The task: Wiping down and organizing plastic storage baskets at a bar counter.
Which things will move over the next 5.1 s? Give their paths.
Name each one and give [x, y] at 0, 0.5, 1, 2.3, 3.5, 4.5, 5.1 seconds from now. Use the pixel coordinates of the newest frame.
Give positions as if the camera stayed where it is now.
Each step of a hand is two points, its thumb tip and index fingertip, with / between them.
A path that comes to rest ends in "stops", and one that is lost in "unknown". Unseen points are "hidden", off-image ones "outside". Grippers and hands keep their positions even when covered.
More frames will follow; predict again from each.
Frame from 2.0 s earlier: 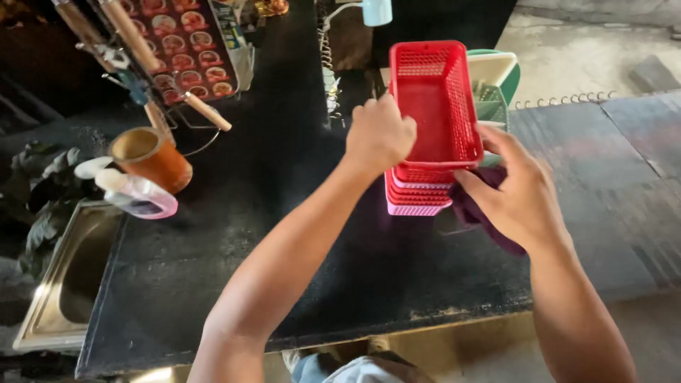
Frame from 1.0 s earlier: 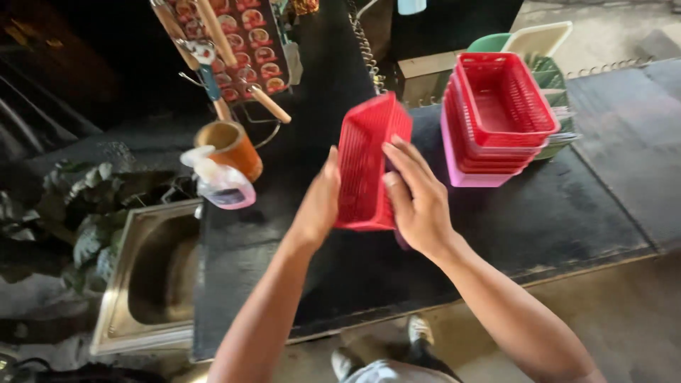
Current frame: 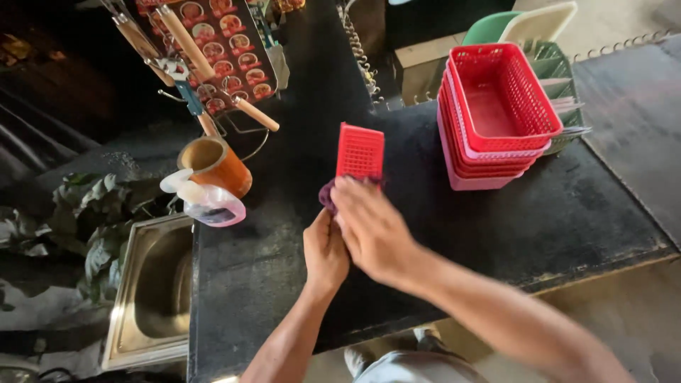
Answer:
red plastic basket: [359, 168] [368, 191] [361, 211] [388, 214] [378, 179] [367, 186] [333, 224]
purple cleaning cloth: [334, 195] [354, 196] [384, 161] [341, 175] [314, 187] [396, 122] [304, 188]
left hand: [339, 214]/[347, 206] [353, 222]/[352, 234] [320, 204]/[338, 203] [329, 190]/[339, 199] [299, 182]/[313, 171] [301, 189]/[309, 200] [325, 169]/[336, 169]
right hand: [342, 215]/[338, 194] [368, 189]/[360, 166] [360, 141]/[366, 147] [329, 161]/[332, 149] [323, 212]/[325, 205] [406, 93]/[395, 110] [326, 191]/[318, 176]

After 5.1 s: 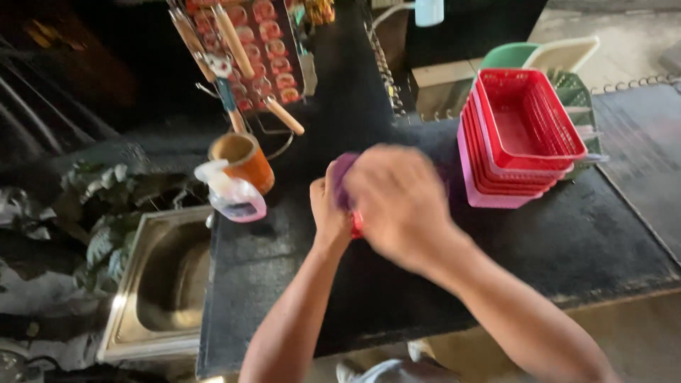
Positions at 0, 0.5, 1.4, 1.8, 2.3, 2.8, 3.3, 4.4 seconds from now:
red plastic basket: [358, 221] [394, 217] [381, 196] [371, 191] [386, 199] [394, 206] [383, 193] [387, 200]
purple cleaning cloth: [345, 179] [366, 169] [346, 208] [346, 242] [386, 214] [400, 195] [389, 158] hidden
left hand: [356, 167]/[365, 169] [314, 169]/[328, 176] [313, 181]/[342, 183] [305, 174]/[318, 191] [314, 167]/[318, 155] [348, 210]/[379, 186] [342, 201]/[367, 175] [357, 218]/[369, 169]
right hand: [364, 184]/[360, 168] [377, 149]/[381, 151] [378, 216]/[374, 209] [355, 253]/[369, 251] [400, 244]/[393, 222] [412, 235]/[379, 206] [383, 166]/[383, 147] [386, 260]/[378, 251]

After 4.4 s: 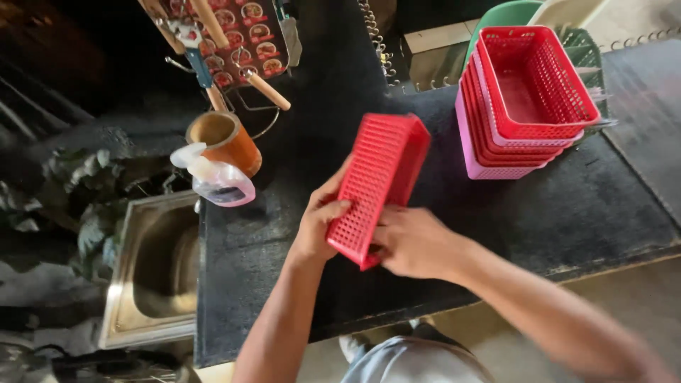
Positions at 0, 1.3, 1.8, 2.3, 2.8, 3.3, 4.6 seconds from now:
red plastic basket: [378, 187] [355, 217] [353, 219] [344, 214] [346, 217] [346, 218] [363, 211]
purple cleaning cloth: hidden hidden hidden [361, 257] [341, 222] [369, 212] [368, 228]
left hand: [347, 207]/[358, 154] [334, 192]/[353, 176] [334, 208]/[344, 154] [311, 197]/[344, 170] [302, 201]/[334, 187] [303, 188]/[348, 173] [322, 191]/[341, 182]
right hand: [379, 249]/[370, 240] [378, 252]/[363, 230] [367, 169]/[352, 164] [343, 282]/[330, 256] [337, 224]/[328, 196] [395, 217]/[393, 195] [380, 288]/[366, 267]

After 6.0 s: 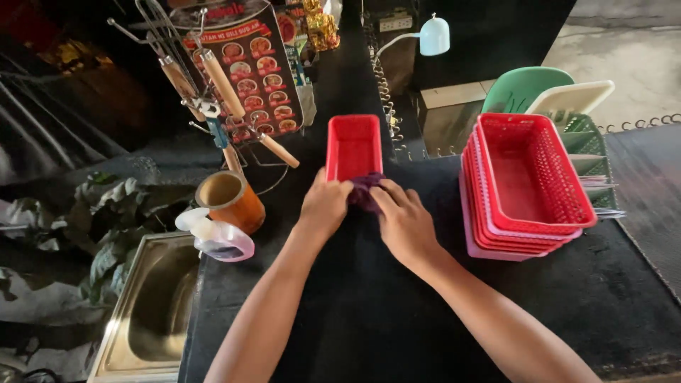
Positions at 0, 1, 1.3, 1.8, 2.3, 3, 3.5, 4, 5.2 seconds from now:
red plastic basket: [354, 154] [357, 193] stops
red plastic basket: [531, 172] [531, 172] [531, 172] [560, 149] [446, 265] [468, 286] [483, 318] [449, 329] [450, 301]
purple cleaning cloth: [365, 191] [412, 277] [445, 279] [539, 278] [586, 278] [459, 300] [455, 326] [498, 303] [499, 333]
left hand: [344, 192]/[347, 193] [359, 245]/[356, 237] [450, 235]/[447, 211] [589, 197]/[590, 194] [383, 282]/[405, 278] [384, 271]/[388, 296] [416, 295]/[409, 318] [408, 299]/[407, 329] [470, 297]/[463, 288]
right hand: [384, 214]/[374, 190] [409, 265]/[399, 227] [463, 281]/[457, 252] [556, 267]/[553, 235] [578, 282]/[588, 242] [399, 316]/[399, 295] [459, 329]/[459, 305] [510, 314]/[511, 299] outside/[476, 334]

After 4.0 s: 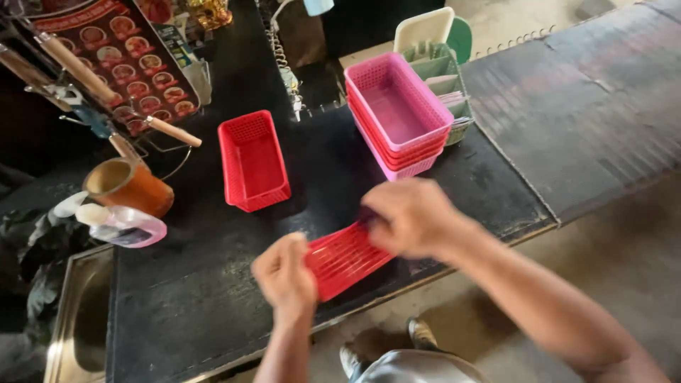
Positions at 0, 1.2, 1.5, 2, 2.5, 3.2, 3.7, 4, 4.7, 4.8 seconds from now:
red plastic basket: [351, 256] [346, 232] [344, 226] [332, 236] [387, 208] [367, 243] [399, 231] [377, 220] [367, 216] [366, 215]
purple cleaning cloth: [368, 217] [315, 218] [342, 190] [353, 190] [324, 213] [394, 174] [415, 162] [363, 161] [397, 143] [389, 139]
left hand: [299, 233]/[302, 259] [316, 206]/[321, 204] [289, 211]/[305, 238] [263, 228]/[273, 236] [306, 213]/[322, 238] [309, 243]/[309, 269] [324, 199]/[333, 208] [321, 190]/[332, 219] [302, 194]/[328, 192] [310, 196]/[342, 198]
right hand: [378, 224]/[377, 211] [297, 283]/[290, 221] [339, 208]/[357, 205] [355, 190]/[346, 186] [301, 240]/[317, 237] [398, 179]/[407, 176] [421, 138]/[410, 156] [363, 154]/[367, 152] [383, 145]/[390, 144] [376, 143]/[382, 143]

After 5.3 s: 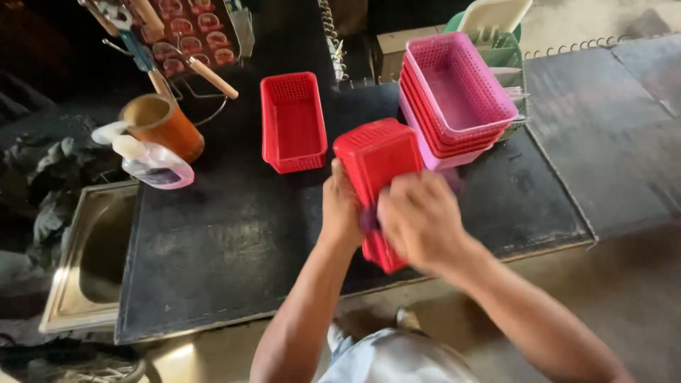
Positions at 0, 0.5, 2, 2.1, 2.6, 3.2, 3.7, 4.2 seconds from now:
red plastic basket: [382, 189] [376, 187] [409, 226] [392, 221] [382, 234] [352, 213] [364, 211] [398, 196]
purple cleaning cloth: [410, 202] [427, 235] [418, 168] [392, 194] [402, 177] [353, 245] [382, 263] [415, 286]
left hand: [336, 165]/[371, 168] [323, 176]/[358, 168] [355, 193]/[399, 183] [341, 189]/[383, 178] [334, 202]/[370, 193] [298, 203]/[336, 189] [300, 195]/[336, 179] [323, 170]/[349, 158]
right hand: [384, 213]/[385, 206] [393, 261]/[404, 267] [386, 223]/[403, 177] [376, 248]/[383, 207] [379, 216]/[381, 184] [354, 267]/[361, 248] [380, 290]/[356, 237] [418, 286]/[390, 263]

